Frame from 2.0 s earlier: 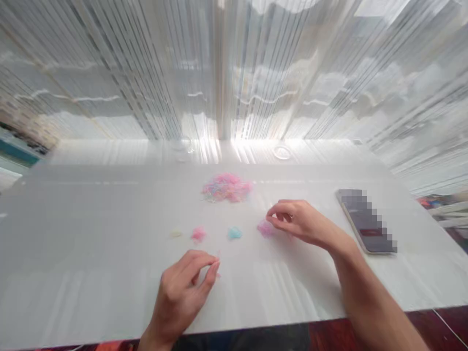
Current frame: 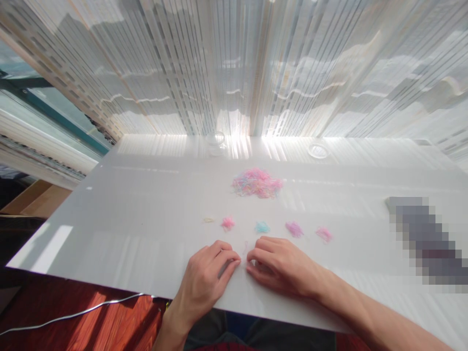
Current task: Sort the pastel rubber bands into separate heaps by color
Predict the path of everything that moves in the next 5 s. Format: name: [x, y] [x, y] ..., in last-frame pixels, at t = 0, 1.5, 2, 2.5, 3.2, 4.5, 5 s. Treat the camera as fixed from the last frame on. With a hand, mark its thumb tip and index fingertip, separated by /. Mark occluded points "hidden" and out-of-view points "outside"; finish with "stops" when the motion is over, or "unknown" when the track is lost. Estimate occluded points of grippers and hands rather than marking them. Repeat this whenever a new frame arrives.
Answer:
pink rubber band: [241, 259] [244, 257] [244, 258] [240, 254] [225, 223] hidden hidden
left hand: [234, 259]/[238, 263] [236, 260]/[240, 261] [236, 261]/[239, 259] [234, 257]/[237, 257] [220, 228]/[222, 223] [240, 253]/[244, 251] [243, 254]/[246, 252]
right hand: [249, 266]/[251, 267] [252, 260]/[249, 262] [253, 261]/[250, 263] [254, 259]/[248, 259] [256, 263]/[253, 267] [256, 253]/[249, 252] [255, 251]/[256, 255]

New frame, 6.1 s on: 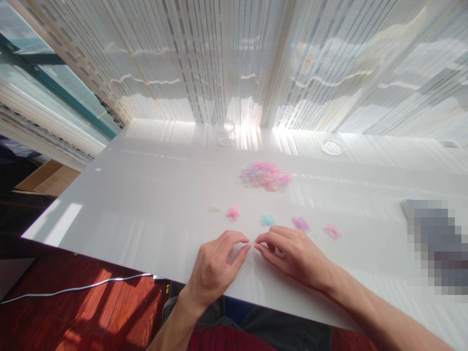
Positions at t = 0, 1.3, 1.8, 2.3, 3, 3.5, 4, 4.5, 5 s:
light pink rubber band: [253, 244] [255, 238] [353, 213] [336, 232] hidden hidden hidden hidden hidden
left hand: [246, 247]/[247, 242] [243, 245]/[246, 240] [242, 245]/[245, 237] [242, 246]/[246, 238] [250, 231]/[258, 227] [253, 178]/[259, 171] [256, 170]/[257, 171] [255, 170]/[258, 168] [243, 174]/[246, 174]
right hand: [260, 245]/[258, 247] [265, 240]/[262, 241] [356, 220]/[353, 219] [340, 238]/[338, 235] [317, 179]/[309, 186] [273, 181]/[272, 173] [286, 166]/[280, 169] [280, 177]/[279, 170] [273, 183]/[271, 187]

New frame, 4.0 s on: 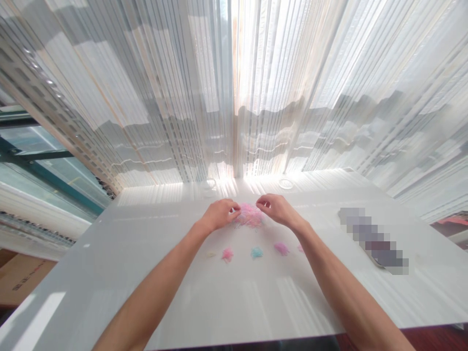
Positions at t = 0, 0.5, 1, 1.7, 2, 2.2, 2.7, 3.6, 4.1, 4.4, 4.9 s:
small bunch of pastel rubber bands: hidden hidden hidden hidden [239, 220] [239, 219] [246, 219] [250, 283] [251, 283] [252, 288] [252, 288]
left hand: [239, 213]/[240, 214] [238, 213]/[240, 211] [229, 218]/[232, 218] [235, 216]/[238, 218] [236, 211]/[237, 214] [236, 210]/[237, 213] [247, 212]/[248, 215] [244, 287]/[247, 283] [239, 289]/[247, 278] [243, 290]/[249, 281] [245, 290]/[247, 285]
right hand: [259, 205]/[256, 208] [257, 215]/[255, 210] [254, 221]/[253, 224] [252, 222]/[253, 229] [253, 222]/[249, 223] [252, 221]/[248, 219] [251, 217]/[248, 214] [258, 283]/[253, 285] [259, 283]/[255, 284] stops

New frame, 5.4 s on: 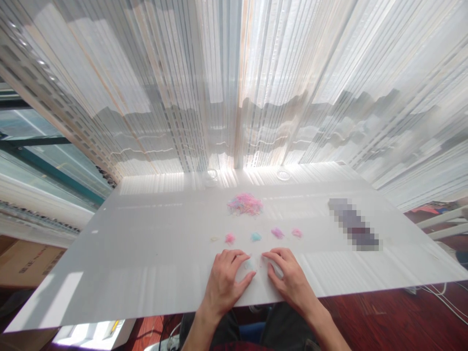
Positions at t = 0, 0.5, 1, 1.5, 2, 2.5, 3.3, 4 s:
left hand: [250, 270]/[251, 259] [252, 273]/[254, 263] [254, 268]/[257, 269] [252, 268]/[255, 269] [252, 268]/[255, 263] [253, 269]/[256, 267] stops
right hand: [272, 263]/[262, 256] [269, 260]/[265, 262] [269, 258]/[265, 260] [264, 267]/[258, 262] [262, 268]/[258, 270] stops

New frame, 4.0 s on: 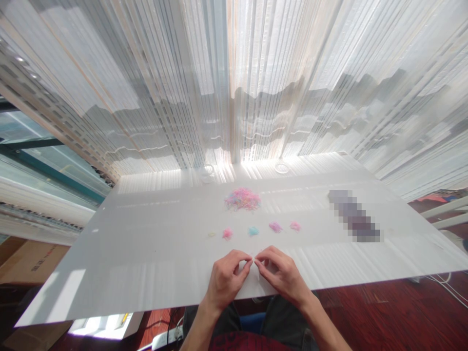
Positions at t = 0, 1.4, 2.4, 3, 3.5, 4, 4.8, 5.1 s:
yellow rubber band: [253, 258] [208, 232] [213, 235] hidden hidden hidden hidden hidden
left hand: [250, 263]/[252, 262] [203, 233]/[204, 233] [209, 242]/[211, 238] [246, 260]/[249, 256] [252, 253]/[254, 247] [252, 254]/[254, 254] stops
right hand: [258, 261]/[256, 264] [261, 257]/[258, 263] [267, 252]/[262, 254] [265, 252]/[261, 254] stops

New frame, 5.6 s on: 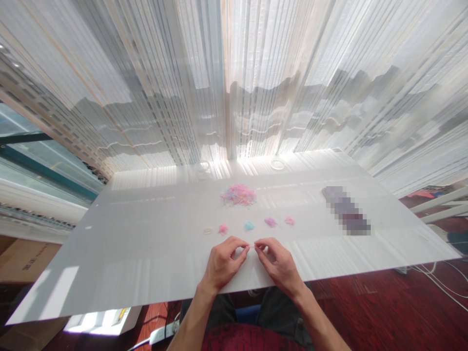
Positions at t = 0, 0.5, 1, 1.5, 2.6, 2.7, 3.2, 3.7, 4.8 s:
pink rubber band: [252, 247] [251, 247] [251, 247] [251, 247] [252, 247] [251, 247] [223, 230] [222, 230] hidden
left hand: [247, 249]/[250, 248] [247, 249]/[250, 249] [247, 250]/[250, 250] [246, 249]/[250, 250] [247, 250]/[250, 250] [247, 249]/[250, 250] [220, 232]/[220, 232] [220, 234]/[220, 233] [240, 258]/[243, 258]
right hand: [258, 249]/[255, 247] [257, 250]/[253, 247] [256, 249]/[254, 248] [258, 248]/[254, 250] [258, 247]/[254, 248] [258, 247]/[255, 246] [259, 246]/[254, 247] [258, 246]/[254, 249] [252, 257]/[249, 257]

